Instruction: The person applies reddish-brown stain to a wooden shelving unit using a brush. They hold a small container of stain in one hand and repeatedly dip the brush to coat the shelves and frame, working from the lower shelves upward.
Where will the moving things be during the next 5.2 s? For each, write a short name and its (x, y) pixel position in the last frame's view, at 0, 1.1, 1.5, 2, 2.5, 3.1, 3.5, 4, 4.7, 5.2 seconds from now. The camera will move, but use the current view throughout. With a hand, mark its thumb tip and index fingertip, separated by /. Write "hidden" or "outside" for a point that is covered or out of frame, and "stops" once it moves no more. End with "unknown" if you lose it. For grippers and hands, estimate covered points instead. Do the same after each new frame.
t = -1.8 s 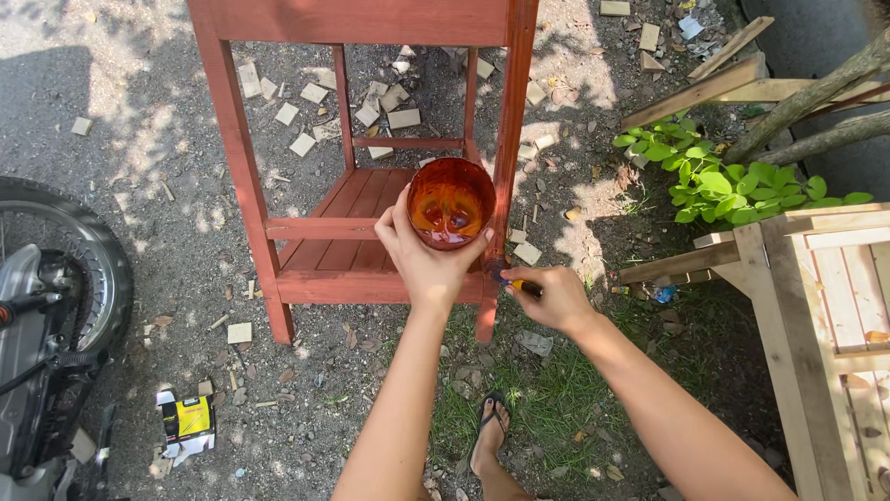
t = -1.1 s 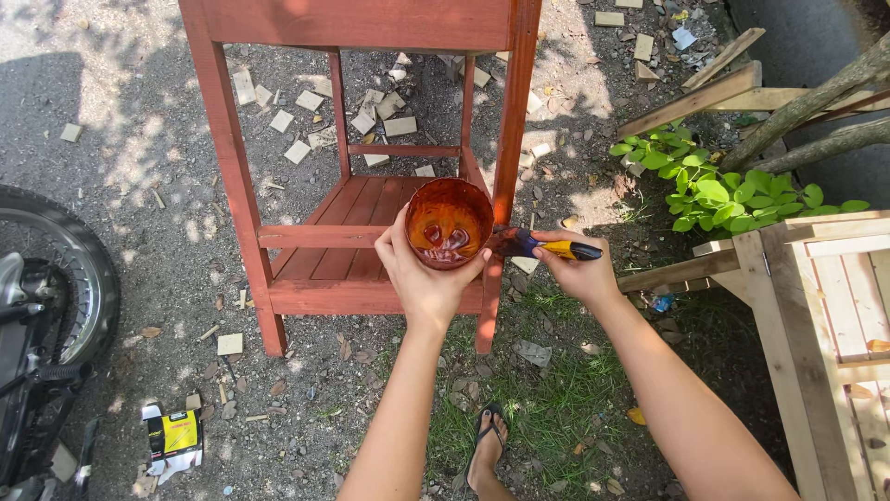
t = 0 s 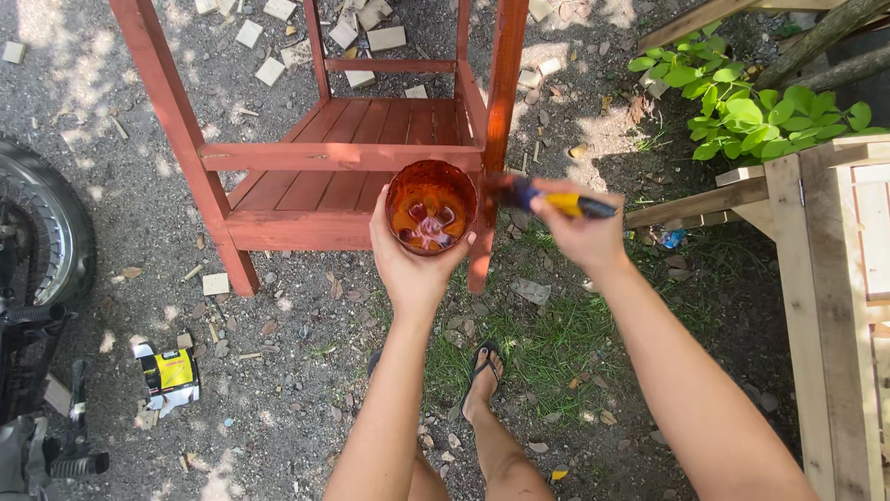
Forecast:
red-stained cut plastic bottle cup: (431, 207) (430, 223) (416, 233) (403, 258) (368, 262) (368, 259) (372, 263) (380, 266) (434, 275) (502, 263)
paintbrush with yellow and blue handle: (548, 199) (525, 244) (498, 296) (476, 332) (464, 296) (468, 296) (472, 308) (489, 326) (590, 309) (520, 266)
left hand: (468, 236)/(386, 188) (465, 253)/(386, 205) (453, 259)/(371, 216) (442, 284)/(359, 243) (404, 290)/(321, 239) (398, 295)/(323, 228) (401, 303)/(328, 232) (408, 308)/(339, 233) (464, 311)/(392, 243) (536, 310)/(469, 237)
right hand: (536, 203)/(537, 186) (515, 258)/(513, 242) (497, 298)/(492, 286) (484, 344)/(468, 325) (471, 299)/(468, 279) (474, 307)/(474, 288) (474, 324)/(473, 307) (503, 342)/(480, 318) (580, 307)/(595, 291) (499, 277)/(509, 251)

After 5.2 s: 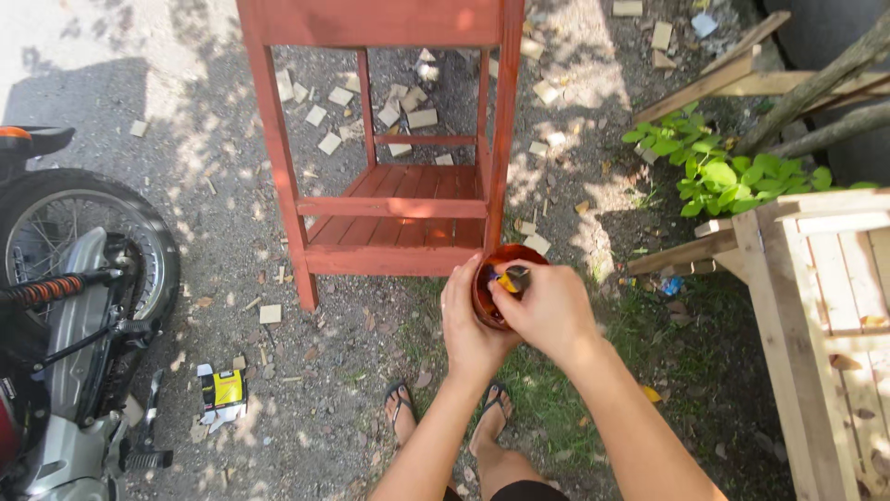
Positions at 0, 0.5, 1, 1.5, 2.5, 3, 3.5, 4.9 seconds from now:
red-stained cut plastic bottle cup: (498, 278) (480, 206) (394, 2) outside outside outside outside outside
paintbrush with yellow and blue handle: (509, 280) (531, 188) (512, 20) outside outside outside outside (294, 24)
left hand: (523, 315)/(474, 259) (509, 243)/(445, 178) (443, 44)/outside outside outside outside outside outside
right hand: (494, 286)/(502, 270) (508, 186)/(510, 169) (523, 8)/(523, 2) outside outside outside outside (311, 46)/(282, 37)

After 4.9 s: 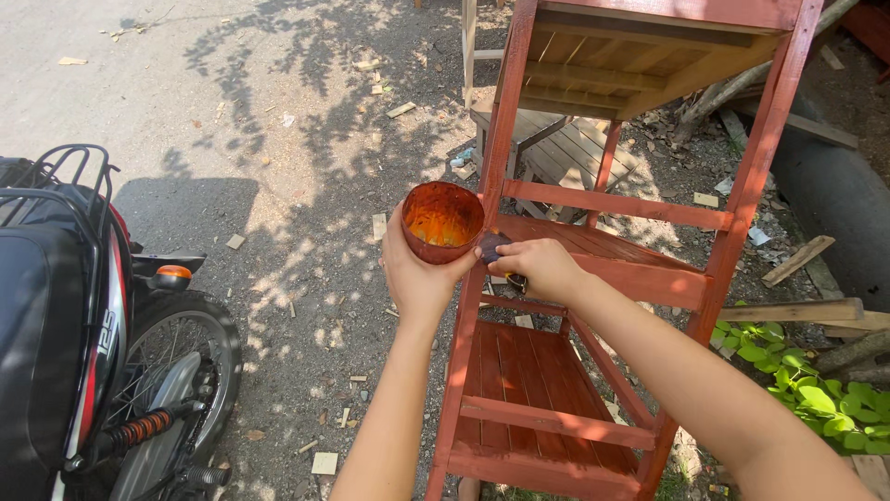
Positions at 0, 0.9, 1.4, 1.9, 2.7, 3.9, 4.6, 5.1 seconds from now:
red-stained cut plastic bottle cup: (442, 221) (431, 268) (424, 285) (428, 291) (426, 343) (421, 403) (411, 444) (404, 450)
paintbrush with yellow and blue handle: (503, 262) (507, 277) (530, 267) (543, 189) (521, 327) (498, 384) (488, 423) (501, 405)
left hand: (475, 253)/(404, 204) (455, 306)/(395, 247) (450, 320)/(390, 262) (454, 325)/(400, 271) (449, 379)/(399, 321) (443, 440)/(391, 379) (436, 481)/(380, 423) (429, 485)/(375, 429)
right hand: (513, 280)/(490, 270) (496, 286)/(490, 272) (521, 260)/(527, 249) (530, 175)/(536, 166) (517, 330)/(518, 321) (486, 388)/(488, 377) (476, 420)/(479, 408) (490, 407)/(494, 399)

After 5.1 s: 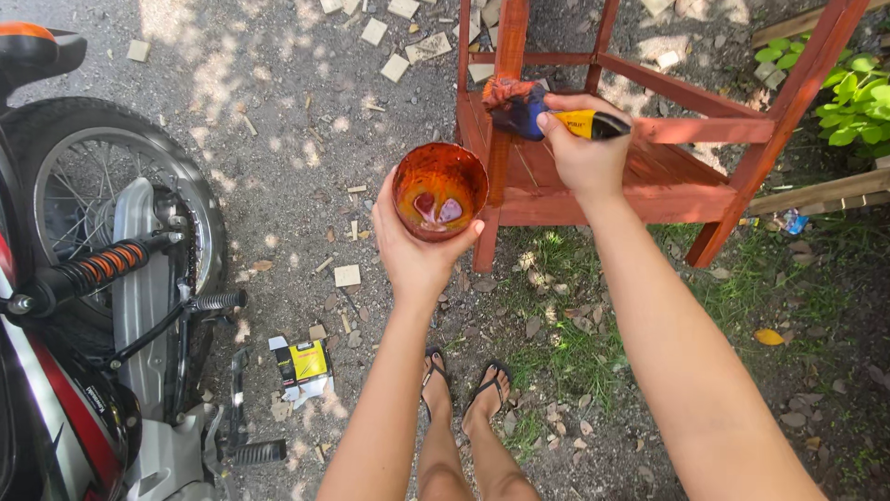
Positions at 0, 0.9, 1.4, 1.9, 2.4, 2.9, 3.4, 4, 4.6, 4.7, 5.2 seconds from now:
red-stained cut plastic bottle cup: (439, 191) (441, 263) (446, 275) (438, 273) (430, 273) (451, 270) (434, 270) (431, 262) (428, 250) (428, 251) (413, 257)
paintbrush with yellow and blue handle: (556, 118) (527, 269) (524, 296) (541, 233) (524, 263) (546, 268) (521, 281) (509, 283) (530, 278) (538, 278) (540, 268)
left hand: (479, 226)/(394, 171) (470, 294)/(405, 244) (476, 303)/(413, 253) (467, 301)/(403, 255) (461, 298)/(396, 256) (479, 299)/(419, 252) (470, 293)/(407, 252) (465, 285)/(408, 247) (465, 275)/(399, 237) (465, 276)/(397, 238) (448, 282)/(379, 238)
right hand: (540, 127)/(545, 113) (516, 272)/(519, 260) (512, 294)/(513, 282) (530, 239)/(533, 228) (519, 270)/(518, 259) (555, 258)/(554, 259) (524, 265)/(521, 268) (514, 279)/(514, 277) (528, 285)/(536, 276) (528, 287)/(536, 276) (529, 274)/(531, 265)

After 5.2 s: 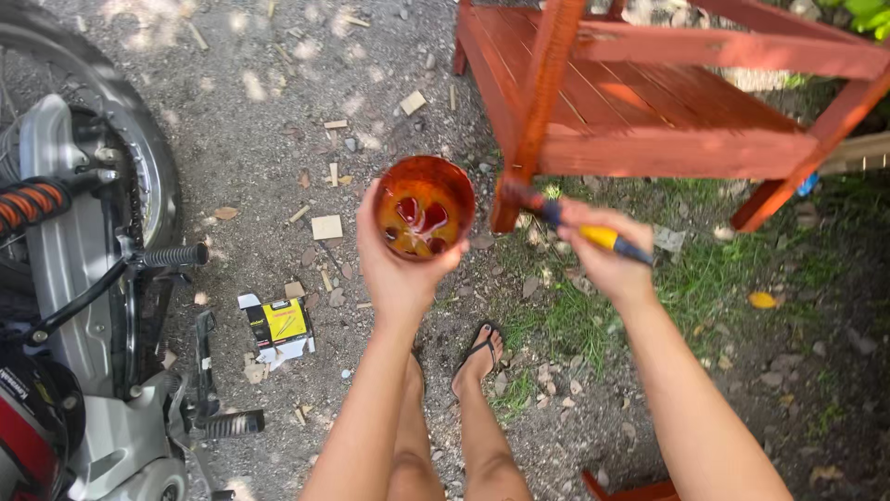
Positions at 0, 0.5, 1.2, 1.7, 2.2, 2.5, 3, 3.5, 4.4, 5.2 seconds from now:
red-stained cut plastic bottle cup: (424, 207) (421, 208) (431, 214) (518, 199) (663, 235) (660, 233) (680, 235) (746, 175) outside outside
paintbrush with yellow and blue handle: (574, 225) (511, 228) (541, 255) (585, 283) (691, 255) (687, 263) (736, 246) (817, 197) outside outside
left hand: (468, 241)/(381, 180) (449, 250)/(370, 177) (460, 253)/(382, 180) (549, 242)/(467, 166) (679, 277)/(628, 196) (673, 275)/(625, 196) (683, 282)/(661, 201) (735, 232)/(734, 118) outside outside
right hand: (559, 231)/(565, 221) (503, 232)/(506, 219) (548, 258)/(524, 248) (603, 308)/(581, 289) (689, 272)/(687, 263) (688, 279)/(677, 267) (713, 255)/(718, 234) (780, 209)/(780, 178) outside outside

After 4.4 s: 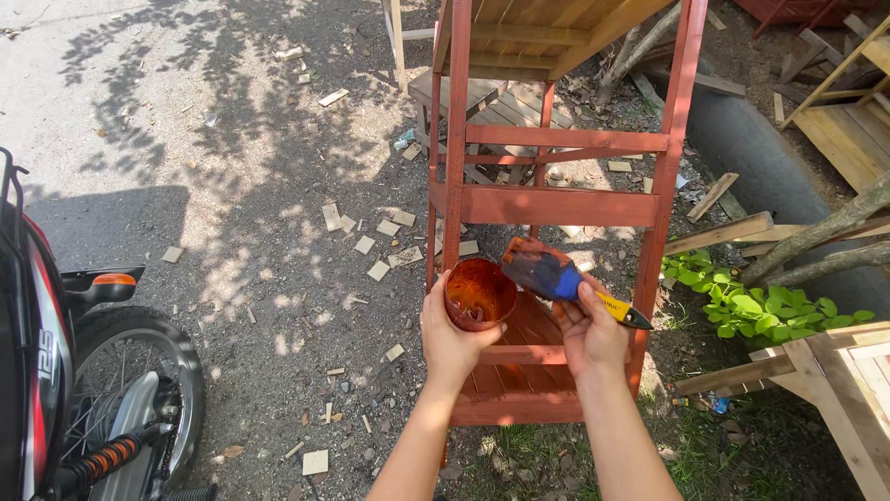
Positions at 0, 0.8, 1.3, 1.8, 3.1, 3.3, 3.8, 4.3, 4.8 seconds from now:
red-stained cut plastic bottle cup: (480, 294) (469, 227) (507, 212) (555, 208) (436, 199) (429, 204) (415, 200) (441, 194) (552, 194)
paintbrush with yellow and blue handle: (573, 285) (515, 166) (610, 164) (701, 183) (589, 172) (564, 173) (530, 164) (589, 170) (720, 191)
left hand: (501, 327)/(447, 270) (495, 252)/(435, 210) (530, 240)/(476, 191) (580, 238)/(526, 184) (466, 227)/(401, 180) (461, 230)/(394, 185) (448, 226)/(376, 181) (471, 223)/(404, 174) (575, 227)/(523, 167)
right hand: (585, 289)/(584, 277) (516, 160)/(518, 153) (604, 161)/(611, 154) (694, 179)/(706, 169) (575, 166)/(582, 159) (549, 166)/(557, 159) (517, 158)/(523, 150) (583, 166)/(593, 161) (710, 182)/(721, 177)

